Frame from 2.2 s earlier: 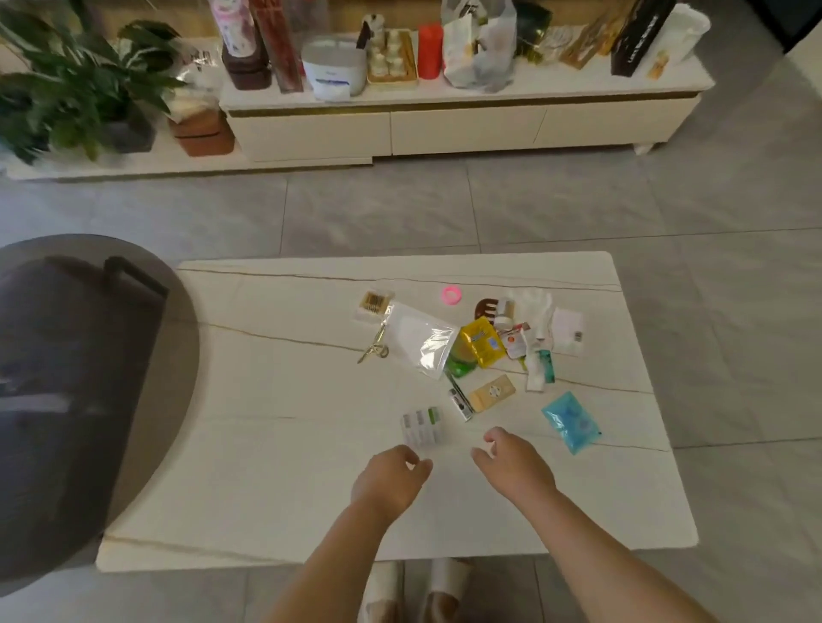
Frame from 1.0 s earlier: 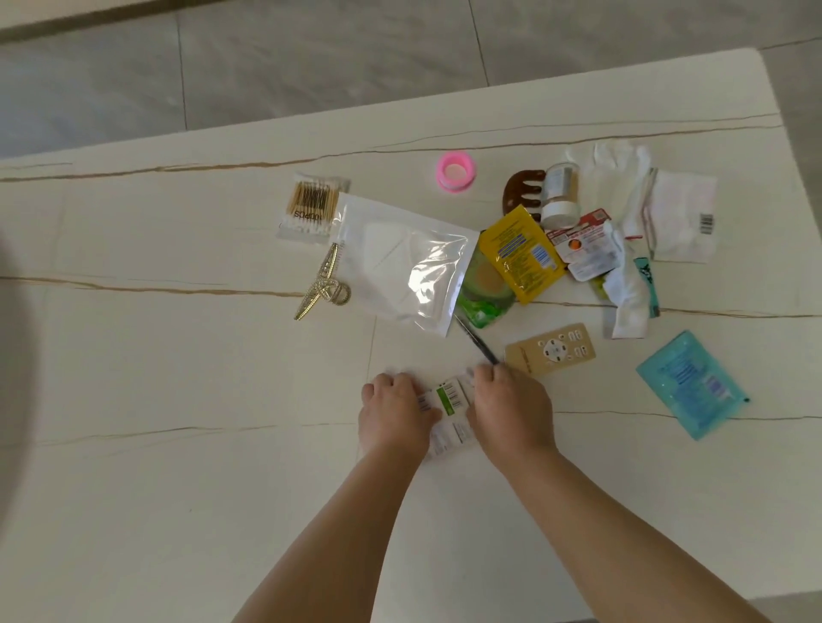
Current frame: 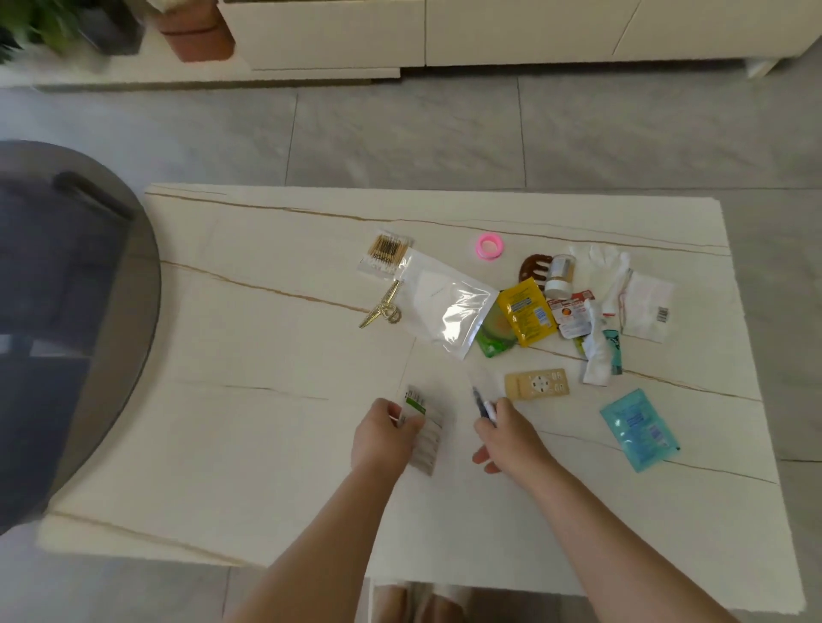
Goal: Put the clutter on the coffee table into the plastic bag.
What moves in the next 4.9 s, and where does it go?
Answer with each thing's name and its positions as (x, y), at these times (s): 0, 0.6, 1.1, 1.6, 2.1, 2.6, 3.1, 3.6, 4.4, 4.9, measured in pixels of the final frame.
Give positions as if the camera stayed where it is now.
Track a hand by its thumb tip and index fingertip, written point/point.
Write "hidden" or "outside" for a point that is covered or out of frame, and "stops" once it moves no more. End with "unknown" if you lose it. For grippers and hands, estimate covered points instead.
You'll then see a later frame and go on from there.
white medicine packet with green label: (423, 430) (97, 607) outside hidden hidden hidden hidden hidden hidden hidden
black pen with small white stick: (484, 409) (258, 526) outside hidden hidden hidden hidden outside hidden hidden
left hand: (418, 411)/(406, 417) (61, 596)/outside outside unknown
right hand: (479, 415)/(479, 415) (245, 557)/(235, 536) outside unknown

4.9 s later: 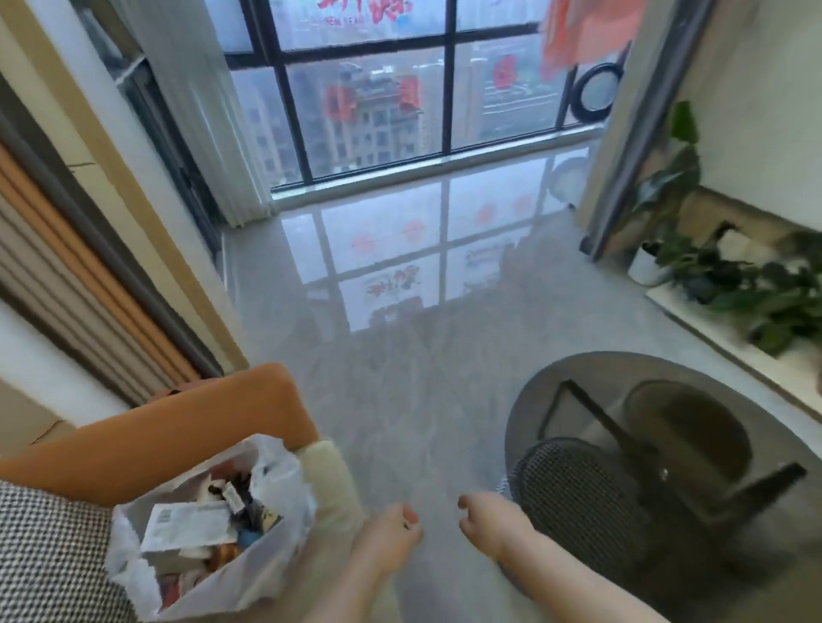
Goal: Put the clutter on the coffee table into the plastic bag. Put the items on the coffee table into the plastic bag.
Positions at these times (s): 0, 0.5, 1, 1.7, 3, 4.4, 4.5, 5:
left hand: (421, 531)/(418, 532) (648, 620)/(640, 616) outside outside outside outside outside outside
right hand: (465, 512)/(460, 497) outside outside outside outside outside outside outside

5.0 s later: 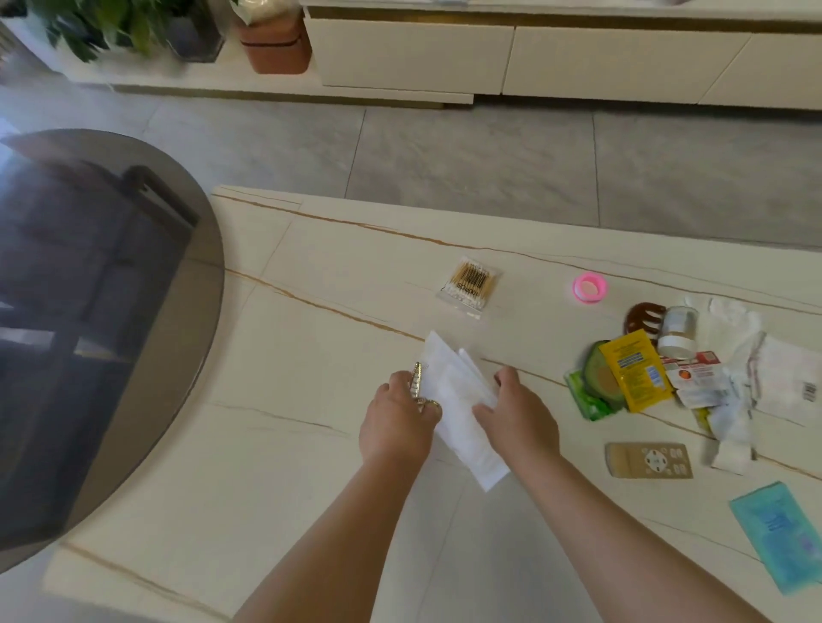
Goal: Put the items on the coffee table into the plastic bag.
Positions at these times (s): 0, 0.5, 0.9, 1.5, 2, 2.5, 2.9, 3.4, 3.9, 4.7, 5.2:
gold metal hair clip: (419, 385) (121, 578) hidden hidden hidden hidden hidden hidden hidden hidden hidden
clear and white plastic pouch: (465, 409) (347, 525) outside hidden hidden hidden hidden hidden outside hidden hidden
left hand: (431, 401)/(413, 372) (180, 564)/(119, 558) unknown
right hand: (483, 399)/(496, 381) (335, 561)/(380, 495) unknown

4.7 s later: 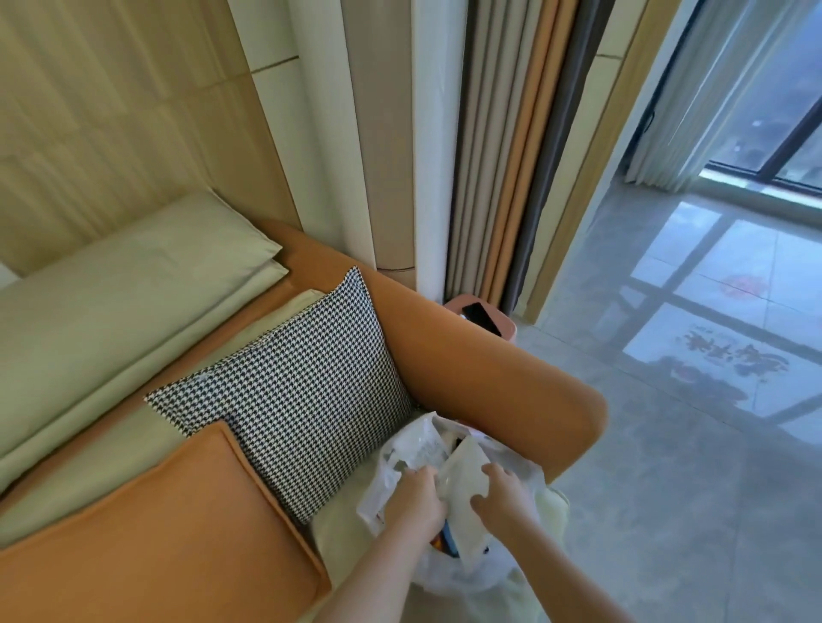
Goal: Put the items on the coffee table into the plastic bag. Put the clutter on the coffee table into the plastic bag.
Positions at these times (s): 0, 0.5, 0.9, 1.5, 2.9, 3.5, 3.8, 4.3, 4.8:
left hand: (442, 489)/(437, 469) outside/(499, 585) outside unknown
right hand: (475, 491)/(486, 456) outside/(550, 603) outside unknown

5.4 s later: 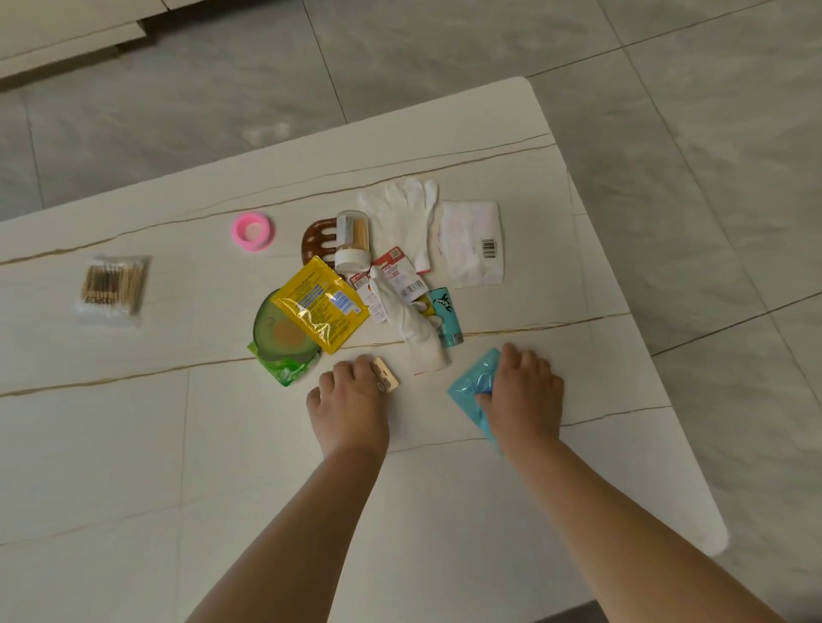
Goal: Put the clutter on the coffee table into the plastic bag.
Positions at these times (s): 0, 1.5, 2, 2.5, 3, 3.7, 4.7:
small gold remote control: (378, 376) (346, 368) (345, 393) (353, 413) (296, 445) hidden hidden
blue sachet: (478, 390) (432, 350) (427, 373) (440, 402) (444, 445) hidden hidden
white glove: (412, 328) (388, 371) (381, 391) (385, 411) (356, 456) hidden hidden
narrow teal stick packet: (446, 316) (446, 316) (447, 318) (451, 352) (457, 358) hidden hidden
left hand: (373, 385)/(362, 349) (340, 358)/(321, 322) (349, 384)/(313, 348) (360, 405)/(325, 366) (310, 438)/(276, 387) unknown
right hand: (479, 384)/(508, 341) (443, 319)/(446, 311) (437, 343)/(461, 324) (447, 374)/(453, 363) (461, 413)/(466, 387) unknown

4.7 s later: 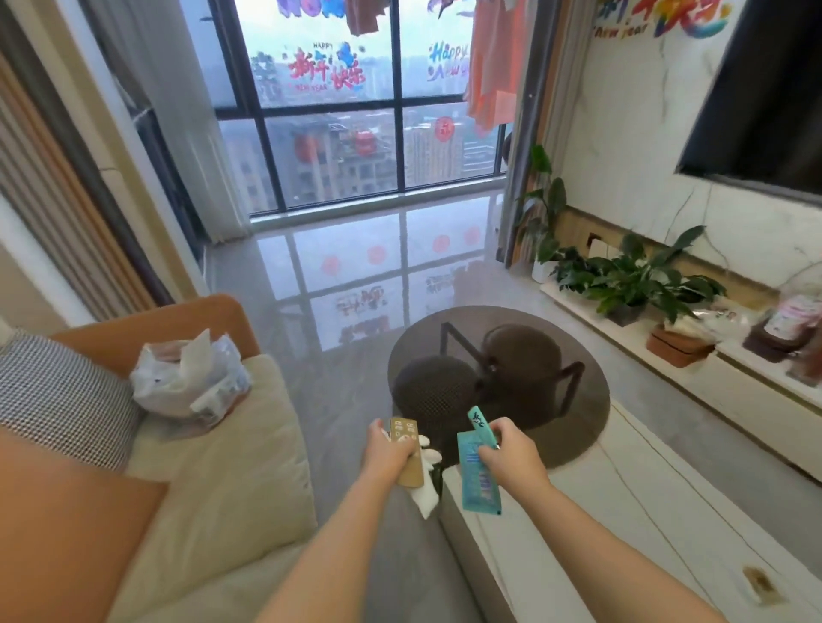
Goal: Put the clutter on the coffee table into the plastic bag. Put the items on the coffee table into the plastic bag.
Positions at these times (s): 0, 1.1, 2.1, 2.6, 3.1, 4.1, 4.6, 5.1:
small gold remote control: (407, 451) (265, 401) (182, 323) (154, 334) (159, 353) hidden hidden hidden
blue sachet: (479, 474) (313, 359) (214, 288) (176, 302) (158, 322) (179, 307) hidden hidden
white glove: (426, 480) (283, 412) (200, 330) (167, 343) (159, 348) hidden hidden hidden
narrow teal stick packet: (482, 426) (304, 358) (204, 296) (169, 312) hidden hidden hidden hidden
left hand: (413, 446)/(379, 420) (271, 391)/(253, 393) (182, 318)/(166, 322) (154, 332)/(137, 335) (152, 350)/(142, 355) (251, 283)/(254, 287) (360, 271)/(360, 274) (434, 265)/(436, 268)
right hand: (476, 444)/(484, 431) (310, 367)/(309, 361) (212, 303)/(210, 301) (179, 316)/(176, 316) (172, 331)/(173, 334) (274, 282)/(278, 282) (372, 273)/(380, 273) (444, 268)/(459, 268)

